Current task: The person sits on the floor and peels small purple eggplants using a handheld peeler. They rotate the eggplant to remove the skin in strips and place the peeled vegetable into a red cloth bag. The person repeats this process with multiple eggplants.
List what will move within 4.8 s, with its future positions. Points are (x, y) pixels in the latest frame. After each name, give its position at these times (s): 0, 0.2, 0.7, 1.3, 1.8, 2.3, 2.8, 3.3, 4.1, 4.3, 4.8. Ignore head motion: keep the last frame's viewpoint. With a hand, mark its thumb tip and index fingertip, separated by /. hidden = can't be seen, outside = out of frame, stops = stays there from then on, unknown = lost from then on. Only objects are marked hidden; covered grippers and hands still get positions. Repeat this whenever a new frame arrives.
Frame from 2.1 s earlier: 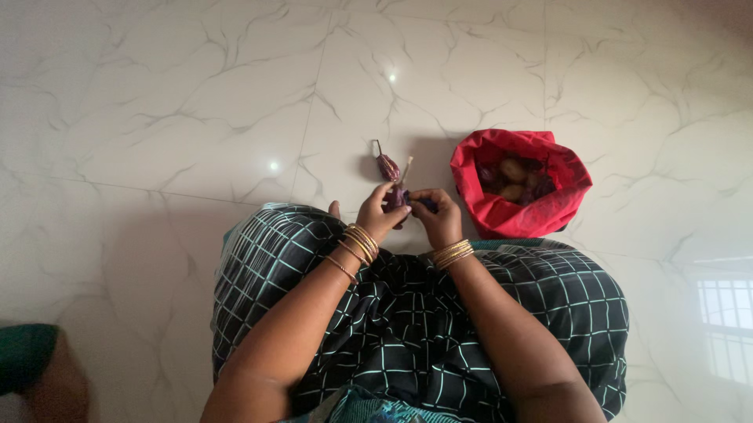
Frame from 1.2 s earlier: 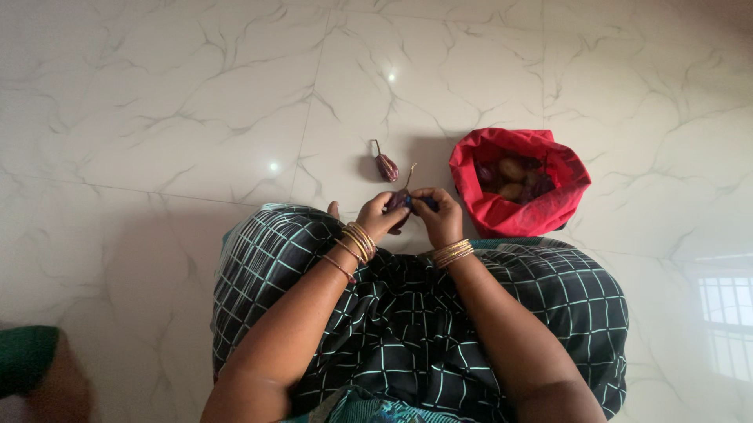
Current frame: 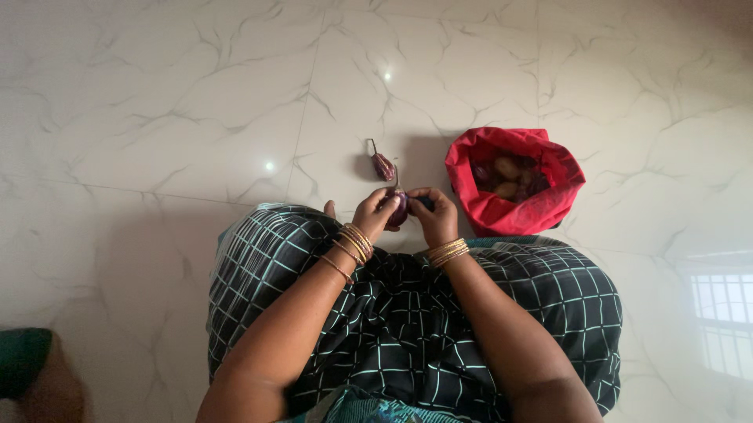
small dark purple eggplant: (397, 207) (383, 199) (384, 199) (396, 207) (371, 174) (371, 163) (375, 167) (380, 173) stops
blue handheld peeler: (421, 203) (409, 210) (413, 207) (418, 203) (404, 211) (412, 210) (554, 163) (509, 178) (447, 199) (452, 198) (465, 197)
light brown potato: hidden hidden hidden hidden hidden hidden hidden hidden (437, 200) (433, 203) (407, 194)
left hand: (398, 199)/(401, 194) (392, 196)/(388, 188) (400, 204)/(390, 191) (400, 212)/(398, 197) (382, 180)/(367, 173) (376, 170)/(367, 160) (409, 171)/(395, 160) (417, 167)/(410, 161) (434, 174)/(442, 188) (433, 174)/(437, 188) (410, 166)/(412, 179)
right hand: (412, 201)/(411, 195) (403, 208)/(403, 203) (402, 208)/(406, 200) (410, 202)/(410, 196) (407, 206)/(404, 201) (414, 205)/(412, 201) (558, 167)/(557, 163) (526, 185)/(539, 178) (440, 197)/(441, 182) (451, 214)/(442, 186) (467, 202)/(466, 190)

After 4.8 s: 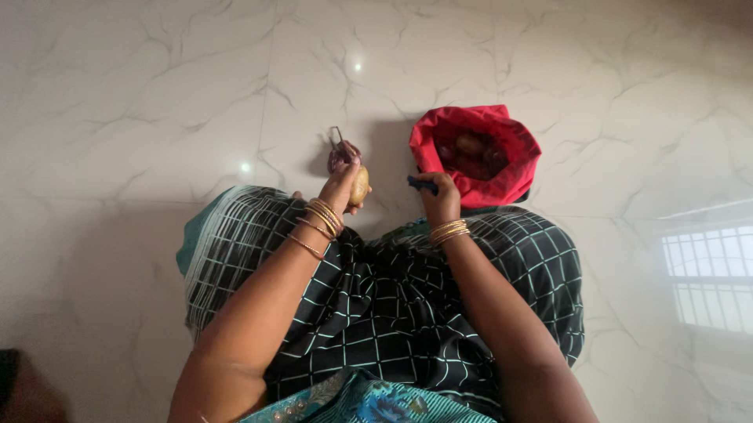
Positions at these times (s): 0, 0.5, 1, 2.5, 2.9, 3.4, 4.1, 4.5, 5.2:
blue handheld peeler: (421, 184) (355, 209) (355, 214) (354, 213) (352, 209) (349, 208) (368, 198) (357, 205) (363, 197)
light brown potato: (358, 187) (361, 196) (360, 198) (359, 195) (356, 191) (353, 193) (365, 212) (359, 196) (362, 203)
left hand: (357, 156)/(363, 169) (348, 178)/(362, 189) (345, 175)/(362, 182) (354, 181)/(362, 179) (347, 177)/(360, 181) (343, 173)/(356, 179) (359, 190)/(367, 197) (354, 183)/(360, 186) (356, 186)/(364, 186)
right hand: (424, 189)/(421, 177) (368, 227)/(352, 221) (372, 229)/(358, 219) (367, 230)/(353, 220) (367, 224)/(354, 214) (364, 226)/(350, 215) (379, 212)/(368, 201) (372, 217)/(361, 208) (376, 210)/(365, 200)

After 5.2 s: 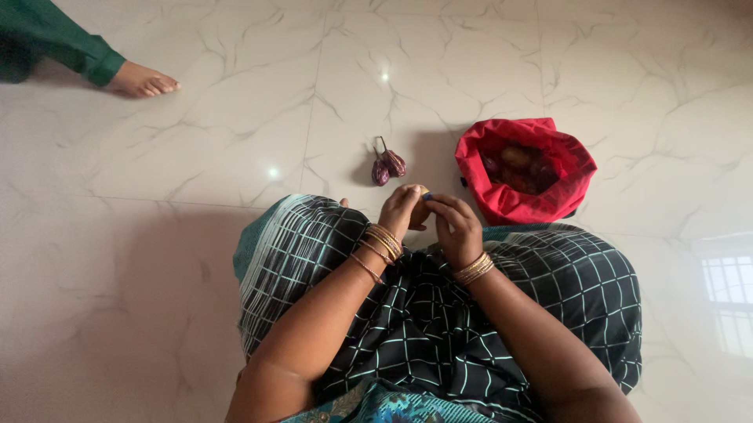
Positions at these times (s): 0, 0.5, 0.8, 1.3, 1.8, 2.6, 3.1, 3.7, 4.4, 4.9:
blue handheld peeler: (427, 199) (430, 196) (428, 201) (425, 204) (423, 209) (440, 214) (441, 211) (439, 210) (429, 209) (437, 208)
left hand: (414, 189)/(420, 190) (411, 185)/(420, 190) (410, 187)/(417, 192) (408, 185)/(416, 191) (412, 187)/(417, 194) (423, 199)/(423, 202) (426, 203)/(424, 209) (424, 200)/(423, 203) (418, 191)/(420, 205) (413, 189)/(418, 203)

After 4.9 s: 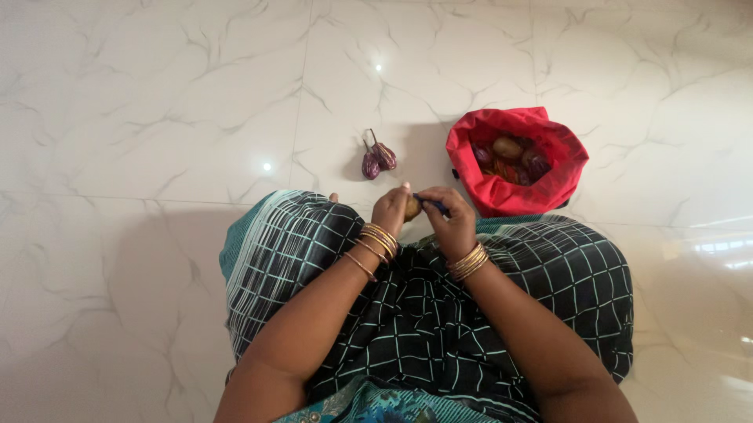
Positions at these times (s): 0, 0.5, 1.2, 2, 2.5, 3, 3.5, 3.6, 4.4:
blue handheld peeler: (431, 204) (429, 207) (414, 212) (429, 208) (430, 206) (423, 211) (420, 211) (431, 203) (421, 214)
left hand: (407, 185)/(412, 200) (408, 185)/(418, 200) (401, 182)/(403, 196) (407, 187)/(409, 188) (407, 188)/(409, 189) (404, 189)/(412, 196) (405, 188)/(409, 194) (409, 193)/(414, 197) (422, 202)/(413, 195)
right hand: (426, 207)/(424, 197) (427, 209)/(422, 197) (418, 214)/(414, 205) (427, 209)/(425, 199) (428, 208)/(426, 198) (423, 213)/(420, 203) (420, 213)/(417, 203) (427, 204)/(426, 195) (409, 238)/(425, 192)

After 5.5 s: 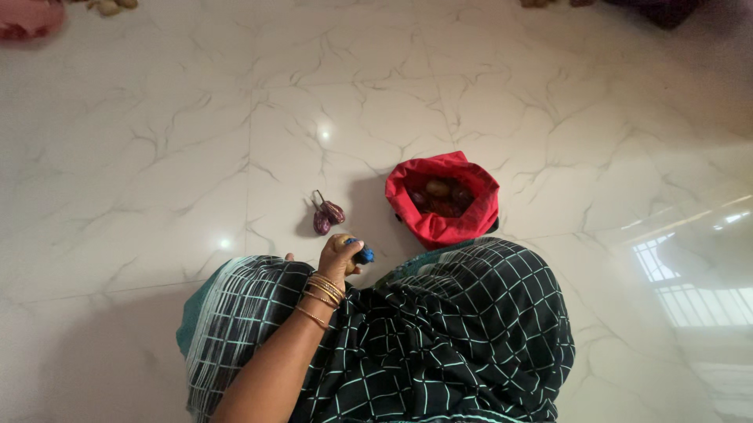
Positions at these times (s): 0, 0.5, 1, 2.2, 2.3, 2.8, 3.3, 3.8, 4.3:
blue handheld peeler: (362, 253) (365, 256) (381, 245) (344, 255) (351, 252) hidden hidden hidden hidden
light brown potato: (344, 244) (349, 248) (358, 255) (344, 242) (351, 245) (357, 243) (416, 222) (409, 224) (402, 227)
left hand: (360, 244)/(351, 238) (363, 249)/(355, 242) (353, 240)/(363, 243) (331, 230)/(343, 230) (339, 236)/(349, 237) (339, 230)/(366, 240) (393, 291)/(376, 295) (383, 282)/(375, 286) (332, 289)/(310, 287)
right hand: (557, 373)/(558, 375) (402, 282)/(402, 276) (376, 248)/(376, 233) (358, 269)/(344, 267) (363, 258)/(355, 255) (353, 258)/(363, 230) (412, 222)/(414, 207) (407, 225)/(408, 210) (400, 228)/(401, 214)

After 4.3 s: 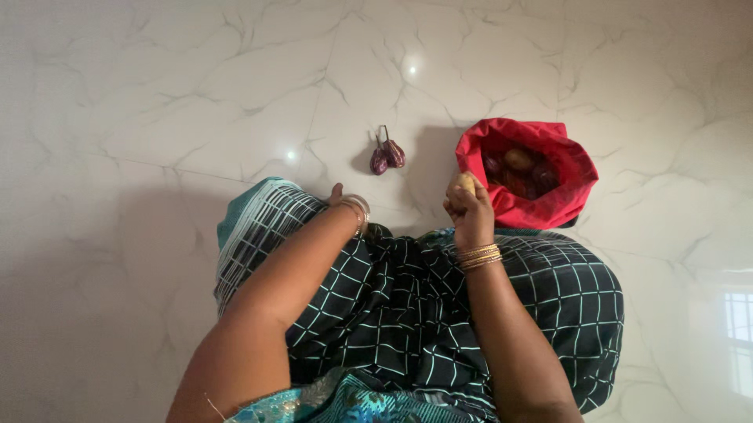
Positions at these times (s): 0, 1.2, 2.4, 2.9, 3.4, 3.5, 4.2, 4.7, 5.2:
light brown potato: (464, 188) (394, 199) hidden (397, 196) (401, 196) (401, 196) hidden hidden (397, 194)
left hand: (371, 227)/(351, 217) (385, 176)/(406, 189) (387, 178)/(401, 184) (390, 178)/(399, 187) (399, 184)/(405, 187) (404, 188)/(410, 186) (407, 202)/(404, 186) (405, 202)/(402, 186) (405, 202)/(400, 177)
right hand: (461, 188)/(467, 174) (410, 202)/(403, 186) (393, 209)/(394, 181) (408, 207)/(405, 182) (412, 200)/(411, 179) (413, 201)/(411, 179) (402, 203)/(401, 183) (401, 205)/(399, 187) (409, 201)/(406, 185)

